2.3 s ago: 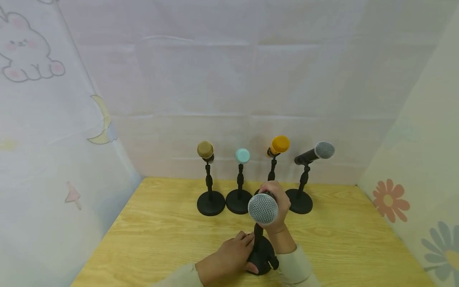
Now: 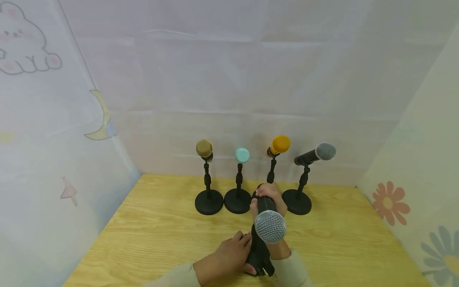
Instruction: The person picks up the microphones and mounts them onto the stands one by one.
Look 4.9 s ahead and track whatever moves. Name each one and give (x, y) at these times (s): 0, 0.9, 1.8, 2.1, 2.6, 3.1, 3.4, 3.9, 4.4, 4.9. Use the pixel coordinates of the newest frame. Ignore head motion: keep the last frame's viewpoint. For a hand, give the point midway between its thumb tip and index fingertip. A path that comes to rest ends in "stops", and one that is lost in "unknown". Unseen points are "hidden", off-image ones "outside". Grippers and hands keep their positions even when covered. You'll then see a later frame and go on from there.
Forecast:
black microphone with silver mesh head: (268, 215) (274, 205) (267, 200) (268, 204) (269, 201) (265, 199) (262, 201) (256, 212) stops
right hand: (263, 196) (265, 191) (253, 197) (255, 196) (252, 200) (253, 200) (255, 197) (258, 196) stops

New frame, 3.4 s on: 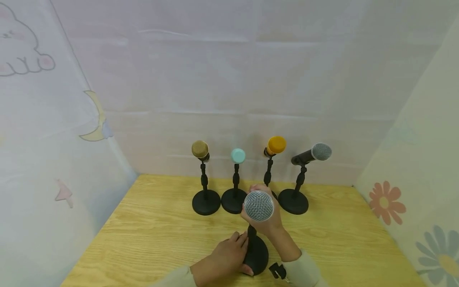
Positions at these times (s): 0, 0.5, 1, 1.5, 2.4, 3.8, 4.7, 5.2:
black microphone with silver mesh head: (258, 203) (251, 213) (250, 214) (253, 214) (253, 205) (245, 209) (260, 198) (265, 198)
right hand: (250, 198) (254, 197) (255, 197) (256, 198) (254, 203) (249, 202) (255, 195) (264, 192)

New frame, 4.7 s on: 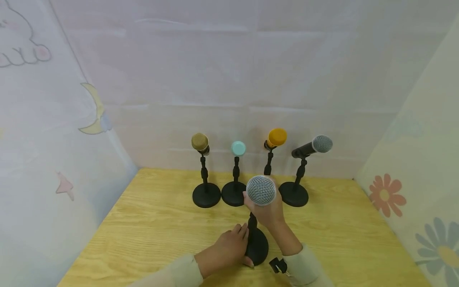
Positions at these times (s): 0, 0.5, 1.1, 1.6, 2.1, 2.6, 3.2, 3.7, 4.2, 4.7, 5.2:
black microphone with silver mesh head: (260, 191) (265, 191) (251, 190) (254, 188) (260, 186) (259, 188) (262, 205) (261, 204) (261, 202) (262, 201) (258, 202)
right hand: (255, 188) (264, 185) (261, 186) (258, 186) (254, 192) (251, 192) (249, 195) (251, 194) (256, 198) (261, 246) (257, 248)

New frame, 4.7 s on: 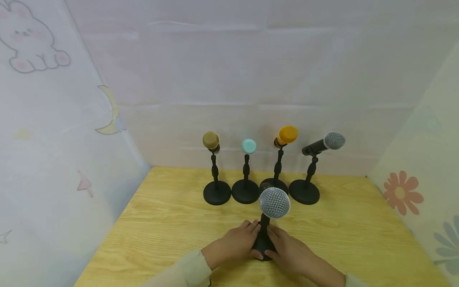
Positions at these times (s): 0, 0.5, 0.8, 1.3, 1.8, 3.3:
black microphone with silver mesh head: (273, 199) (268, 200) (259, 199) (238, 195) (217, 191) (176, 169)
black microphone stand with round base: (264, 228) (261, 228) (253, 228) (239, 225) (224, 221) (188, 203)
left hand: (267, 244) (264, 244) (258, 243) (244, 240) (228, 237) (193, 217)
right hand: (272, 244) (268, 246) (261, 245) (246, 240) (229, 237) (198, 217)

